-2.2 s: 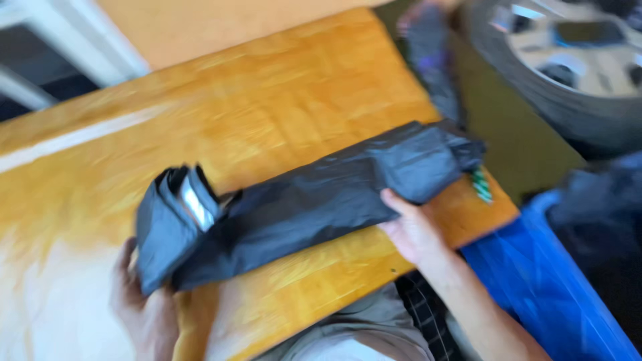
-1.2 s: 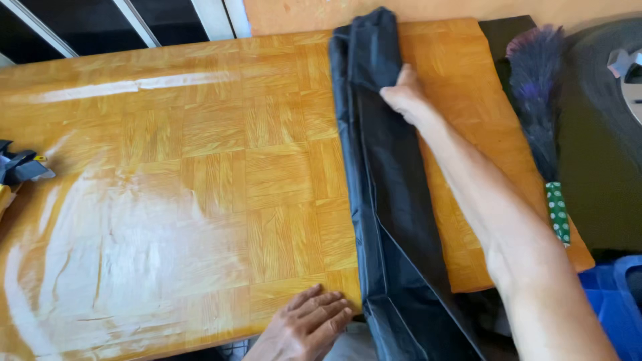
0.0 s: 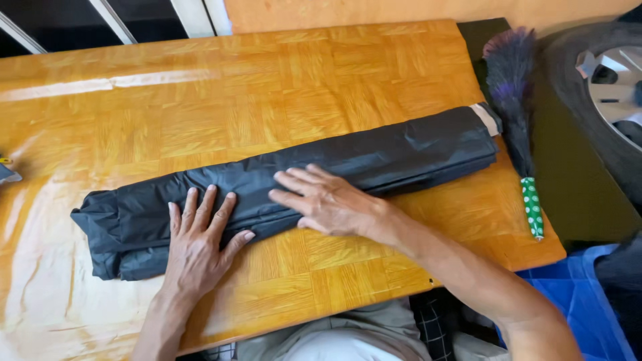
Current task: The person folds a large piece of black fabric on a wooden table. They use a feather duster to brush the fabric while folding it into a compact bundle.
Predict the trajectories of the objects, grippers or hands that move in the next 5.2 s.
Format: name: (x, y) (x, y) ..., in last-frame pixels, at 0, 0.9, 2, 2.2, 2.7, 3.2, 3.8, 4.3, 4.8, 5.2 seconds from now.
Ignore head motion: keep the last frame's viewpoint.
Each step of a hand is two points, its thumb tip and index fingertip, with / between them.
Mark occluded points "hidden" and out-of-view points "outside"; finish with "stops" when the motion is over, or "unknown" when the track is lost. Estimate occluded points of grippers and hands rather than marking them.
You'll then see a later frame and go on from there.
black fabric with yellow patch: (296, 186) (294, 186) (294, 186) (294, 186) (294, 186) (295, 187) (290, 150) (288, 157) (283, 152) (283, 152)
feather duster with green dotted handle: (518, 128) (495, 107) (547, 159) (465, 140) (330, 171) (527, 148) (535, 145) (310, 174) (382, 155) (347, 151)
left hand: (250, 235)/(233, 195) (248, 225)/(247, 190) (257, 215)/(243, 183) (241, 223)/(207, 194) (242, 228)/(191, 184) (238, 193)/(240, 182) (251, 125)/(242, 108) (261, 163)/(259, 141) (280, 148)/(273, 123) (164, 148)/(148, 134)
right hand: (303, 225)/(268, 193) (476, 193)/(495, 160) (539, 227)/(559, 203) (471, 232)/(481, 196) (384, 241)/(376, 203) (520, 218)/(538, 193) (525, 215)/(547, 189) (373, 243)/(351, 209) (414, 235)/(407, 197) (361, 230)/(357, 197)

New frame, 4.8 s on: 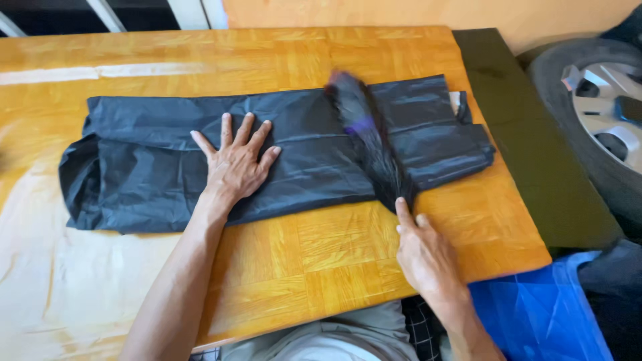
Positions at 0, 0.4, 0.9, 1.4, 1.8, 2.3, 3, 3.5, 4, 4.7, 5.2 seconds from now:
feather duster with green dotted handle: (377, 158) (343, 154) (349, 154) (552, 149) (266, 342) (575, 240) (515, 155) (517, 163) stops
left hand: (277, 149)/(270, 123) (155, 144)/(137, 129) (175, 160)/(156, 138) (197, 174)/(169, 138) (213, 225)/(222, 178) (215, 222)/(230, 187) (304, 232)/(312, 194) (310, 178)/(292, 144) (258, 132)/(243, 103) (281, 139)/(273, 107) (297, 150)/(281, 120)
right hand: (409, 239)/(402, 202) (357, 234)/(353, 200) (391, 233)/(381, 192) (534, 229)/(557, 202) outside/(327, 345) (563, 306)/(579, 284) (520, 222)/(534, 209) (325, 176)/(332, 134) (300, 166)/(314, 125) (277, 163)/(289, 117) (378, 112)/(394, 94)

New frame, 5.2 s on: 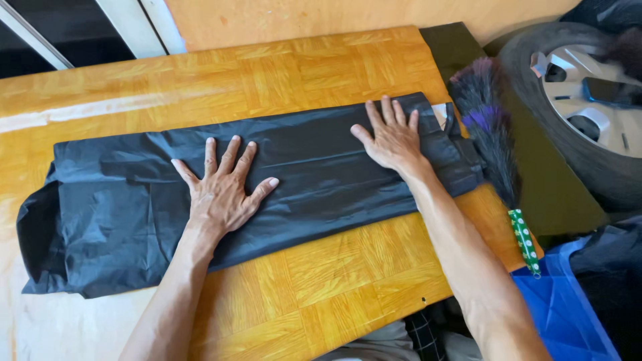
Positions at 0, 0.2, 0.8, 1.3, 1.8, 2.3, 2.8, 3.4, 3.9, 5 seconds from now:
left hand: (275, 178)/(255, 146) (275, 179)/(255, 143) (277, 178)/(255, 145) (261, 193)/(232, 159) (164, 200)/(124, 177) (161, 213)/(117, 188) (153, 207)/(92, 184) (217, 193)/(183, 159) (203, 177)/(168, 142) (141, 220)/(86, 199)
right hand: (355, 125)/(369, 104) (307, 170)/(321, 125) (394, 169)/(416, 144) (295, 171)/(304, 136) (293, 170)/(302, 135) (225, 234)/(223, 172) (221, 221)/(226, 162) (222, 220)/(229, 160) (225, 220)/(233, 159) (344, 157)/(353, 129)

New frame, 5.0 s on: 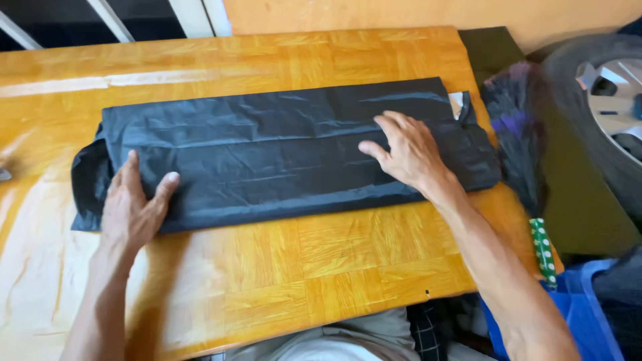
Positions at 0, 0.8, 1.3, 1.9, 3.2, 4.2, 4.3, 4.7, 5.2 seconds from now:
black fabric with yellow patch: (286, 155) (283, 154) (302, 154) (302, 153) (301, 158) (288, 155) (284, 153) (275, 153) (278, 157)
left hand: (173, 179)/(130, 155) (164, 186)/(94, 166) (154, 188)/(95, 165) (158, 190)/(139, 180) (256, 193)/(238, 156) (291, 217)/(280, 172) (291, 217)/(277, 172) (295, 216)/(285, 169) (243, 122)/(229, 94)
right hand: (364, 146)/(376, 119) (280, 91)/(293, 90) (288, 97)/(301, 95) (250, 136)/(261, 103) (254, 214)/(251, 159) (386, 183)/(402, 145) (385, 177)/(405, 138) (433, 156)/(469, 134) (443, 152)/(480, 131)

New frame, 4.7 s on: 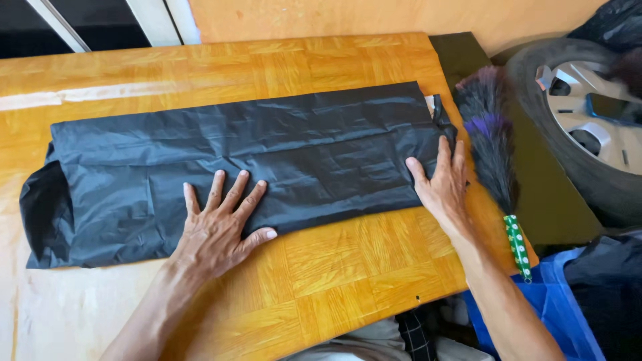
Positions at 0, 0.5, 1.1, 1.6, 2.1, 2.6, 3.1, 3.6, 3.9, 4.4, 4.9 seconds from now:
black fabric with yellow patch: (253, 168) (256, 171) (270, 174) (272, 170) (273, 171) (277, 179) (262, 181) stops
feather duster with green dotted handle: (498, 168) (498, 168) (498, 168) (498, 168) (498, 168) (498, 168) (500, 161) (284, 173) (220, 186) (362, 164) (493, 176)
left hand: (277, 233)/(264, 184) (215, 135)/(198, 106) (230, 138)/(234, 126) (230, 133)/(222, 122) (275, 237)/(269, 224) (260, 236)/(284, 207) (248, 243)/(274, 212) (263, 238)/(273, 212) (261, 239)/(273, 212) (265, 238)/(273, 212) (246, 194)/(251, 157)
right hand: (411, 161)/(443, 137) (420, 157)/(454, 134) (325, 130)/(321, 103) (313, 114)/(315, 107) (342, 143)/(337, 150) (337, 223)/(337, 213) (510, 219)/(519, 220) (346, 203)/(329, 184) (291, 199)/(271, 180) (408, 231)/(402, 195) (512, 239)/(517, 216)

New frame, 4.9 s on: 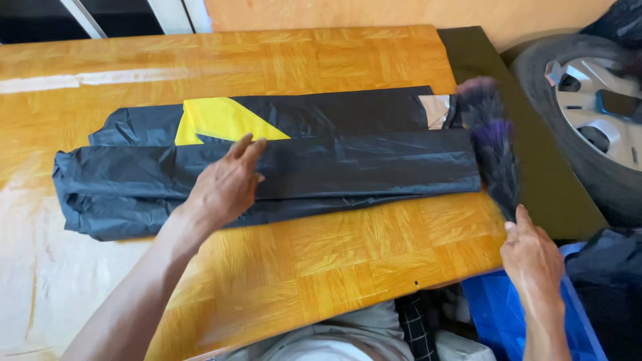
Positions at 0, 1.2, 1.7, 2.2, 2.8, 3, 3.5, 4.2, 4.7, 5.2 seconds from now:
black fabric with yellow patch: (273, 160) (272, 164) (270, 162) (283, 156) (282, 158) (282, 159) (283, 158) (290, 155) (278, 160) (282, 158)
feather duster with green dotted handle: (500, 168) (283, 158) (492, 131) (500, 134) (498, 131) (498, 131) (497, 133) (497, 131) (499, 66) (226, 139)
left hand: (256, 176)/(262, 140) (261, 187)/(259, 185) (262, 184)/(261, 176) (286, 126)/(274, 107) (270, 111)/(269, 108) (272, 113)/(268, 100) (271, 114)/(269, 98) (259, 141)/(278, 135) (315, 217)/(291, 168) (311, 216)/(291, 170)
right hand: (517, 230)/(522, 208) (331, 151)/(318, 156) (530, 164)/(535, 155) (524, 175)/(528, 166) (522, 176)/(525, 169) (522, 176)/(524, 170) (523, 175)/(526, 169) (522, 176)/(525, 170) (525, 114)/(527, 107) (283, 130)/(271, 124)

